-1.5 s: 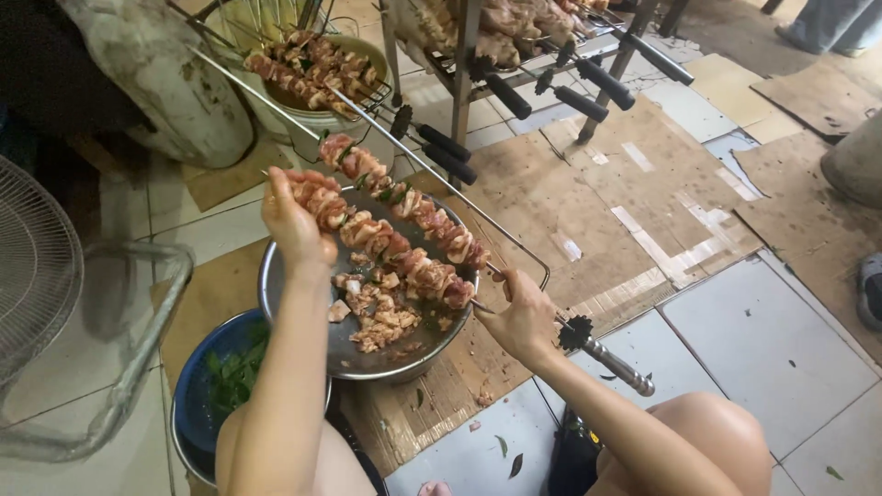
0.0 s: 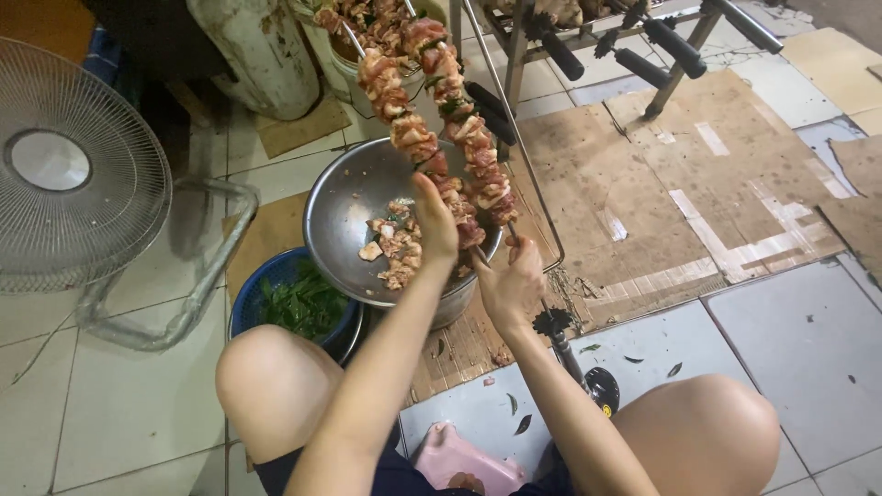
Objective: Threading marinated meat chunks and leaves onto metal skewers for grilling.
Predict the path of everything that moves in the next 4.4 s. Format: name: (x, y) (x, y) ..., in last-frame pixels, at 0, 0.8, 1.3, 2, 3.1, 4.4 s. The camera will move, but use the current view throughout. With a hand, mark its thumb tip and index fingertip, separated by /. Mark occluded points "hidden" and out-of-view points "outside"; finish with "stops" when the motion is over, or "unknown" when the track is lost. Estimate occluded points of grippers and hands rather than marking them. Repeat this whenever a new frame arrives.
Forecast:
metal skewer rack loaded with meat: (452, 149) (439, 154) (444, 159) (428, 145) (419, 59) hidden
steel bowl of marinated meat: (390, 225) (390, 225) (390, 225) (390, 225) (390, 225) (434, 136)
left hand: (418, 175)/(434, 163) (383, 13)/outside (393, 34)/(361, 7) (376, 138)/(402, 131) (358, 150)/(349, 143) (348, 192)/(362, 198)
right hand: (472, 249)/(511, 243) (474, 253)/(516, 242) (471, 245)/(511, 239) (463, 252)/(504, 235) (548, 191)/(558, 191) (555, 147)/(561, 156)

